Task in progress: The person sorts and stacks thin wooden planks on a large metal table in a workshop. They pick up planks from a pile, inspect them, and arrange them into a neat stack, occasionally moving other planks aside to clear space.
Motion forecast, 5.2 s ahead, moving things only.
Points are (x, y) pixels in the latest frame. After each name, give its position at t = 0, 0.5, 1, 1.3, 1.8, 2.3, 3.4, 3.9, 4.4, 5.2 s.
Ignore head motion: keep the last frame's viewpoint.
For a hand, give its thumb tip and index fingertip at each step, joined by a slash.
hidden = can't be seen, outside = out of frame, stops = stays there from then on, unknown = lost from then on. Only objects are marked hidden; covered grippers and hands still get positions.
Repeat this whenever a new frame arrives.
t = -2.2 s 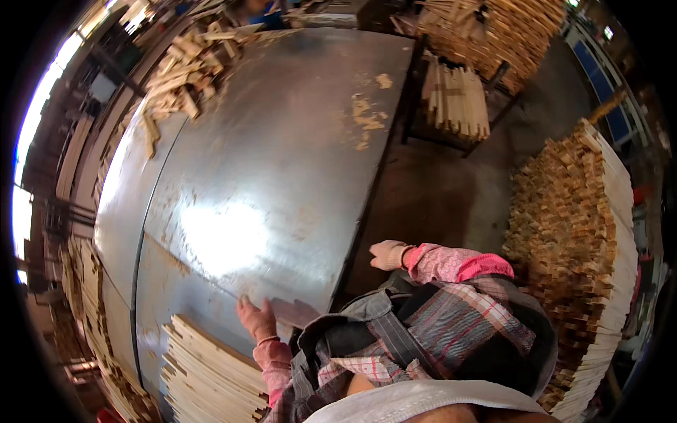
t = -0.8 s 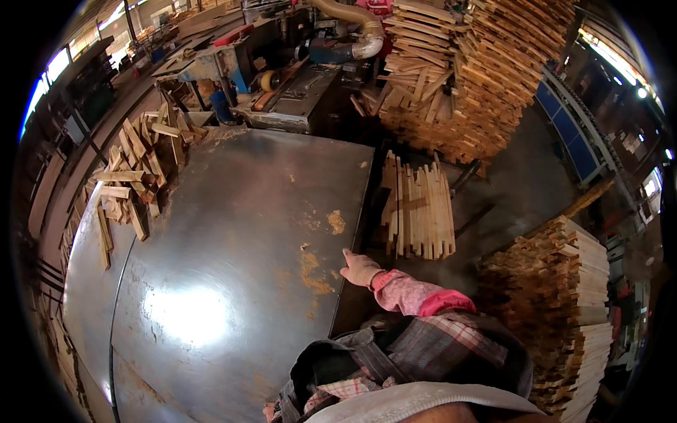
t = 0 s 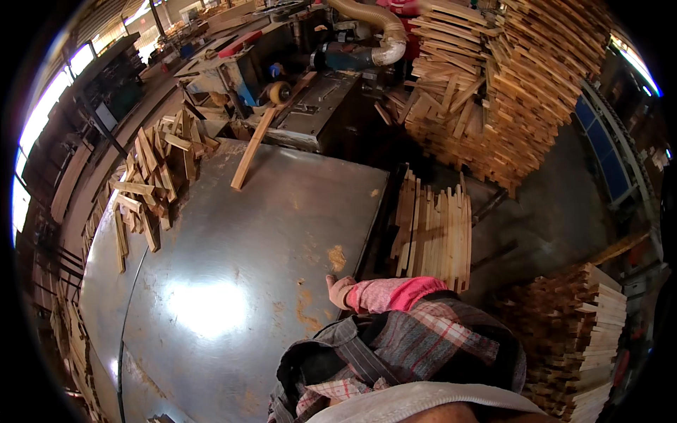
bundle of wooden planks: (253, 148) (253, 148) (253, 148) (253, 148) (253, 148) (253, 148) (253, 148) (183, 293) (184, 345) (219, 396)
wooden plank: hidden hidden hidden hidden hidden (262, 134) (262, 134) (262, 134) (262, 134) (248, 308)
right hand: (344, 299)/(331, 280) (339, 293)/(333, 276) (335, 280)/(344, 269) (337, 289)/(335, 270) (345, 288)/(341, 269) (344, 287)/(341, 268) (348, 293)/(348, 283) (208, 271)/(198, 260) (233, 352)/(229, 343) (225, 291)/(218, 286)

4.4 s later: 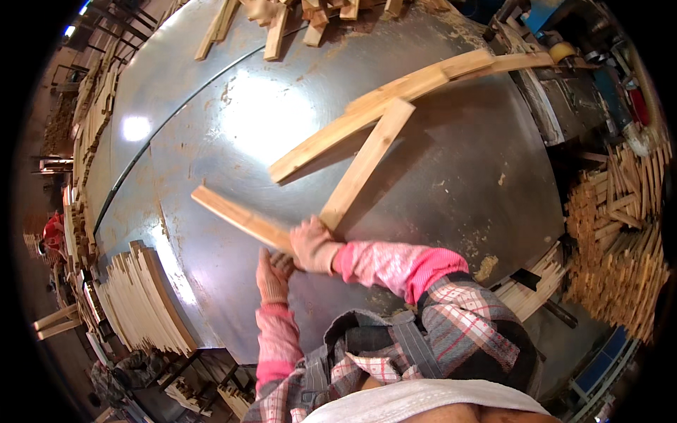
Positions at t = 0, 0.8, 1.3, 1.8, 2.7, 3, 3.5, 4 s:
bundle of wooden planks: (245, 220) (253, 305) (238, 327) (269, 273) (264, 267) (271, 261) (263, 267) (250, 277)
wooden plank: (367, 164) (367, 164) (367, 164) (330, 280) hidden hidden hidden hidden
wooden plank: (354, 122) (320, 197) (354, 271) (285, 256) hidden hidden hidden hidden
wooden plank: (423, 79) (423, 79) (423, 79) (423, 79) (268, 220) (278, 242) hidden hidden
wooden plank: hidden hidden (333, 148) (333, 148) (333, 148) (333, 148) (247, 238) (227, 281)
wooden plank: hidden hidden hidden hidden (310, 129) (310, 129) (310, 129) (215, 213)
left hand: (268, 250)/(274, 251) (280, 310)/(275, 304) (260, 326)/(258, 323) (290, 259)/(274, 264) (293, 254)/(262, 267) (301, 251)/(256, 265) (273, 258)/(245, 268) (277, 255)/(245, 273)
right hand: (300, 252)/(301, 236) (353, 188)/(347, 172) (370, 274)/(343, 251) (309, 280)/(307, 255) (317, 258)/(330, 241) (298, 206)/(292, 186) (310, 268)/(304, 252) (304, 186)/(298, 167)

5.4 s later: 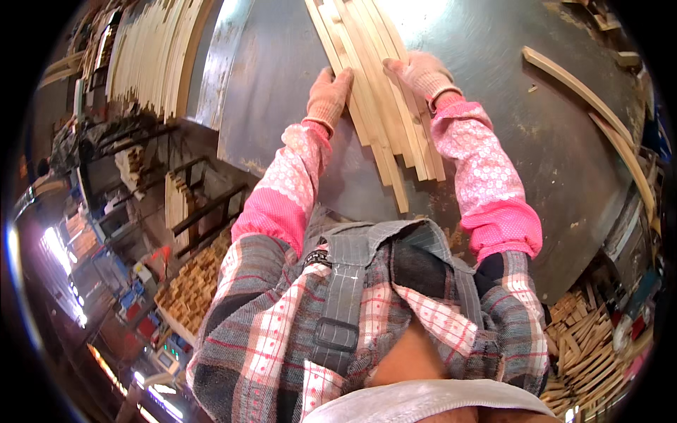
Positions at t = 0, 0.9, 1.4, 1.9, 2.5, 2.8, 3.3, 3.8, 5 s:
bundle of wooden planks: (376, 90) outside (279, 77) (257, 65) (186, 57) stops
wooden plank: hidden hidden outside outside outside outside (243, 23) (210, 66) (201, 60)
wooden plank: hidden hidden hidden hidden hidden hidden (454, 61) (390, 119) (277, 57)
wooden plank: (577, 87) (577, 87) (577, 87) (577, 87) (577, 87) (577, 87) (577, 87) (577, 87) (495, 3)
left hand: (350, 73)/(338, 74) (209, 12)/outside (261, 88)/(269, 62) (243, 70)/(246, 57) (213, 73)/(206, 61) (289, 103)/(292, 84) (322, 60)/(321, 56) (308, 83)/(304, 72) (292, 84)/(267, 68)
right hand: (391, 72)/(407, 73) outside (329, 79)/(338, 68) (304, 67)/(312, 66) (256, 56)/(265, 50) (423, 5)/outside (378, 73)/(389, 53) (394, 128)/(384, 74) outside

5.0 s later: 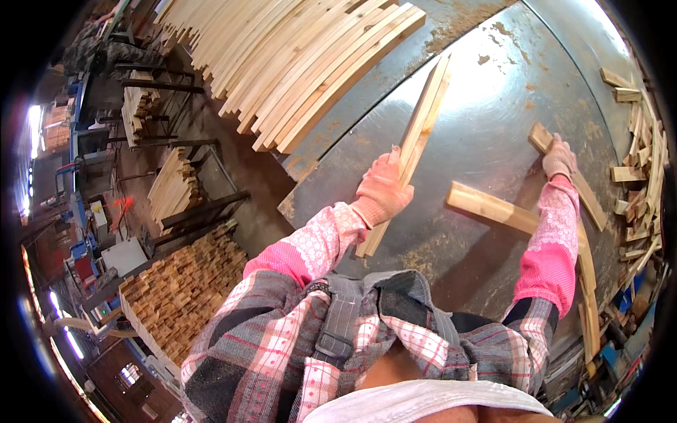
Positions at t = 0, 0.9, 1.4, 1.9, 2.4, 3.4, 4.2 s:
wooden plank: (402, 157) (397, 166) (377, 165) (448, 212) (380, 150) (348, 112) (347, 107)
wooden plank: (414, 153) (415, 163) (413, 161) (419, 156) (295, 99) (252, 84) (252, 84)
wooden plank: (569, 178) (485, 219) (427, 184) (466, 210) (398, 150) (363, 118) (357, 116)
left hand: (407, 187)/(388, 147) (406, 181)/(399, 146) (379, 162)/(386, 155) (400, 193)/(397, 166) (290, 158)/(288, 141) (288, 182)/(288, 182) (278, 195)/(272, 167)
right hand: (553, 148)/(554, 137) (457, 219)/(495, 225) (404, 219)/(437, 186) (433, 228)/(453, 216) (383, 165)/(400, 161) (426, 15)/(442, 17) (399, 28)/(419, 32)

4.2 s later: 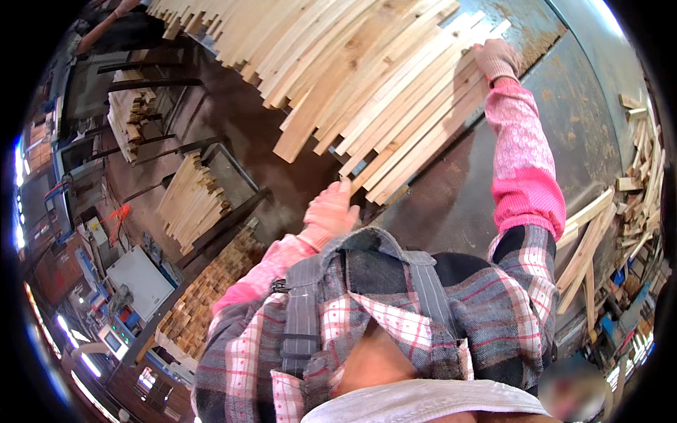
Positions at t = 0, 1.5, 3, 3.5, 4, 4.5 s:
wooden plank: (410, 125) (303, 135) hidden hidden hidden hidden
small bundle of wooden planks: (537, 248) (537, 248) (537, 248) (534, 237) (553, 209) (498, 190)
left hand: (356, 211)/(343, 179) (258, 180)/(253, 154) (195, 156)/(189, 140) (404, 222)/(424, 213) (466, 234)/(479, 211) (484, 196)/(489, 160)
right hand: (477, 44)/(490, 49) (412, 87)/(389, 58) (411, 124)/(428, 128) (481, 254)/(501, 262) (514, 219)/(528, 219) (559, 255)/(567, 259)

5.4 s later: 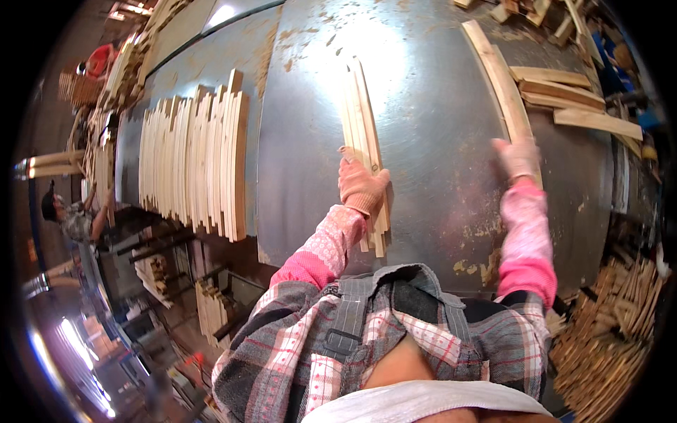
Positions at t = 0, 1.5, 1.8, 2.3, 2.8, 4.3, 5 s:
small bundle of wooden planks: (365, 159) (313, 171) (250, 174) (253, 182) stops
several wooden planks: (506, 97) (333, 158) hidden hidden hidden hidden hidden
wooden plank: (598, 123) (598, 123) (598, 123) (511, 109) (578, 120) (397, 169) (387, 178)
few wooden planks: hidden (570, 95) (570, 95) (570, 95) (570, 95) (369, 153) (359, 163)
left hand: (385, 172)/(339, 151) (335, 182)/(303, 159) (262, 190)/(240, 170) (373, 125)/(363, 101) (513, 56)/(497, 33) (378, 204)/(379, 204) (369, 202)/(369, 194)
right hand: (498, 143)/(520, 134) (329, 217)/(330, 201) (284, 223)/(285, 203) (488, 129)/(517, 140) (549, 138)/(547, 134) (388, 212)/(424, 181) (380, 241)/(393, 213)

